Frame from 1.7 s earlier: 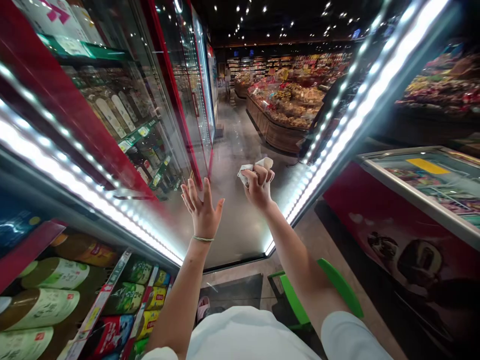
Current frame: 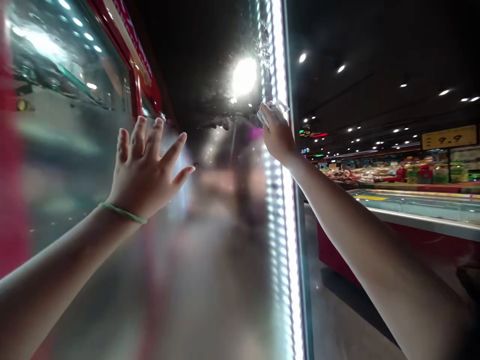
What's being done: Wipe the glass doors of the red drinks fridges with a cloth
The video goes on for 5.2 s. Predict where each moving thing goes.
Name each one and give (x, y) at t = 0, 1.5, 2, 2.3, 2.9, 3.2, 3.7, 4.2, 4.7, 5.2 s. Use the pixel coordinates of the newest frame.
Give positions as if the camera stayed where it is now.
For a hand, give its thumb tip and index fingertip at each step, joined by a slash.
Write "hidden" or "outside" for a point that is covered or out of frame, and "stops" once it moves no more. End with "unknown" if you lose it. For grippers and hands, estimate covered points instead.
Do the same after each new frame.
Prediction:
crumpled white cloth: (273, 109) (256, 103) (252, 94) (241, 98) (264, 120) (267, 125) (238, 118) (241, 107) (206, 112) (194, 89)
left hand: (193, 171)/(185, 137) (172, 163)/(167, 129) (174, 163)/(170, 134) (175, 163)/(170, 134) (173, 164)/(168, 134) (172, 163)/(167, 134) (171, 163)/(167, 134) (171, 163)/(168, 135) (172, 163)/(168, 134) (159, 165)/(156, 136)
right hand: (263, 122)/(258, 106) (256, 115)/(242, 90) (251, 111)/(239, 94) (239, 114)/(225, 102) (260, 131)/(247, 120) (263, 133)/(253, 123) (247, 130)/(233, 121) (233, 122)/(217, 104) (217, 121)/(197, 102) (199, 113)/(173, 94)

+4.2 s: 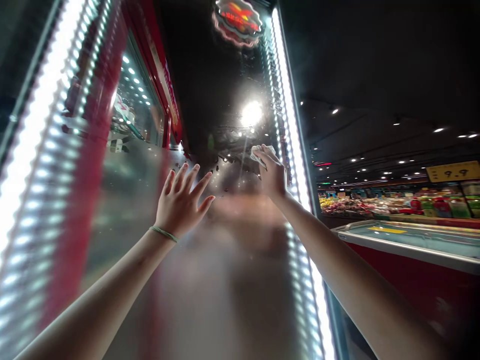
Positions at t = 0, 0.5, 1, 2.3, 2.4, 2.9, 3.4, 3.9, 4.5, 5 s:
crumpled white cloth: (263, 154) (236, 157) (230, 142) (181, 147) (183, 149) (175, 139) (158, 138) (124, 135) (112, 118) (76, 124)
left hand: (210, 195)/(210, 174) (210, 195)/(210, 174) (201, 196)/(201, 175) (177, 199)/(175, 178) (177, 200)/(175, 178) (175, 199)/(172, 178) (141, 205)/(137, 180) (106, 211)/(104, 184) (102, 213)/(102, 185) (103, 214)/(101, 186)
right hand: (256, 164)/(244, 152) (243, 162)/(230, 150) (230, 158)/(215, 146) (194, 156)/(172, 149) (191, 157)/(171, 152) (182, 152)/(161, 145) (161, 148)/(140, 143) (135, 141)/(109, 134) (110, 131)/(84, 122) (79, 131)/(55, 134)

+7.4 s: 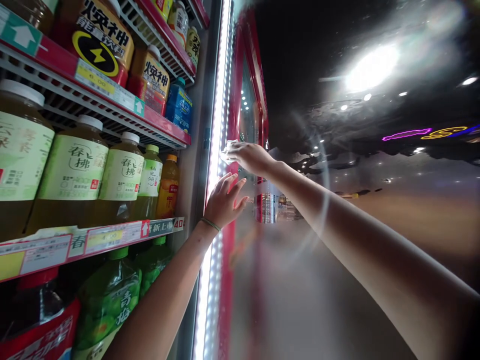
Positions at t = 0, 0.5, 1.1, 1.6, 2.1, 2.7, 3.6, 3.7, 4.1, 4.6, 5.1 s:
crumpled white cloth: (230, 152) (238, 152) (256, 145) (266, 146) (274, 149) (290, 143) (320, 140) (318, 145) (339, 141) (346, 142) (361, 144)
left hand: (245, 195)/(245, 180) (241, 194)/(246, 181) (243, 195)/(248, 180) (244, 197)/(248, 181) (244, 197)/(248, 181) (275, 181)/(278, 168) (288, 183)/(289, 167) (289, 183)/(290, 167) (290, 183)/(289, 168) (312, 183)/(316, 168) (329, 185)/(331, 170)
right hand: (237, 153)/(225, 159) (246, 154)/(231, 161) (262, 153)/(245, 158) (272, 152)/(255, 157) (284, 153)/(265, 158) (295, 154)/(276, 156) (322, 153)/(301, 154) (326, 153)/(304, 154) (340, 153)/(318, 154) (348, 153)/(324, 151) (365, 155)/(338, 153)

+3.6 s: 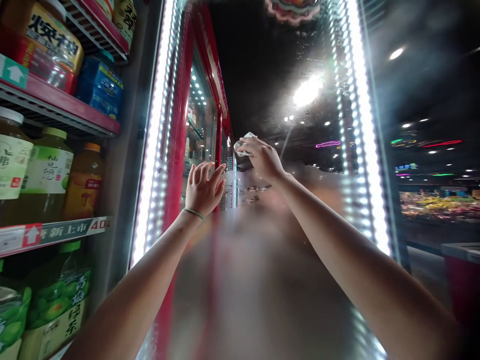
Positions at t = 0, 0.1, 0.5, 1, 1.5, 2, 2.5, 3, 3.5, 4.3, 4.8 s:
crumpled white cloth: (245, 144) (244, 148) (258, 146) (263, 147) (272, 150) (277, 154) (297, 159) (309, 166) (347, 171) (360, 176) (353, 179)
left hand: (221, 180)/(223, 165) (222, 180)/(224, 165) (222, 180)/(224, 166) (239, 180)/(243, 167) (251, 182)/(254, 170) (254, 183)/(257, 171) (253, 185)/(257, 172) (252, 185)/(257, 172) (251, 186)/(255, 170) (249, 187)/(254, 172) (231, 196)/(235, 181)
right hand: (248, 155)/(232, 155) (250, 155)/(234, 155) (259, 156)/(245, 155) (264, 157)/(248, 153) (274, 158)/(259, 156) (280, 164)/(264, 159) (295, 167)/(281, 158) (312, 174)/(299, 163) (347, 181)/(335, 161) (358, 188)/(344, 167) (354, 193)/(343, 171)

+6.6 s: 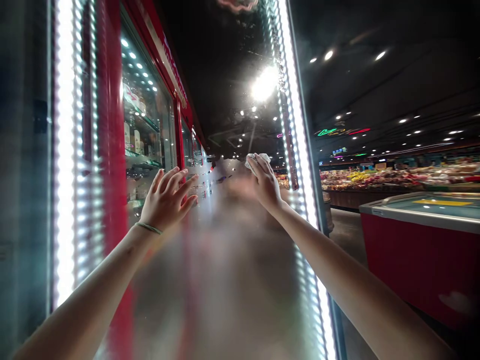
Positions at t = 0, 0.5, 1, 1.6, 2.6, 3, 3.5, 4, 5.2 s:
crumpled white cloth: (257, 161) (233, 165) (218, 159) (203, 157) (166, 153) (154, 158) (150, 148) (127, 151) (98, 145)
left hand: (192, 195)/(197, 178) (191, 196)/(196, 179) (182, 199)/(187, 184) (170, 201)/(176, 185) (146, 206)/(150, 186) (138, 206)/(141, 188) (130, 203)/(135, 186) (130, 203)/(134, 187) (124, 215)/(124, 198)
right hand: (255, 170)/(245, 155) (234, 172)/(223, 162) (219, 167)/(208, 157) (203, 166)/(191, 155) (173, 164)/(152, 154) (162, 165)/(139, 160) (153, 157)/(134, 150) (136, 155)/(120, 155) (106, 157)/(83, 158)

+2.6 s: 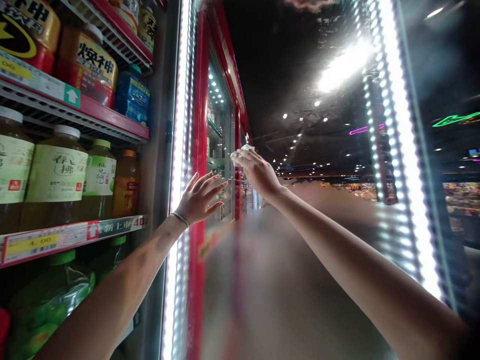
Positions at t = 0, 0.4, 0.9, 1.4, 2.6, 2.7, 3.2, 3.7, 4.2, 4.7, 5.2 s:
crumpled white cloth: (241, 155) (232, 159) (230, 151) (213, 153) (194, 150) (191, 155) (191, 160) (202, 157) (215, 153) (221, 164) (242, 163)
left hand: (222, 201)/(226, 184) (217, 201)/(219, 185) (212, 197)/(215, 184) (212, 197)/(215, 184) (207, 207)/(209, 193) (207, 212)/(208, 198) (203, 213)/(207, 201) stops
right hand: (247, 165)/(230, 156) (237, 166)/(220, 162) (231, 158)/(217, 153) (220, 157)/(208, 157) (198, 159)/(184, 160) (196, 161)/(182, 163) (195, 169)/(184, 171) (204, 168)/(192, 166) (215, 165)/(206, 166) (222, 173)/(209, 173) (246, 172)/(229, 170)

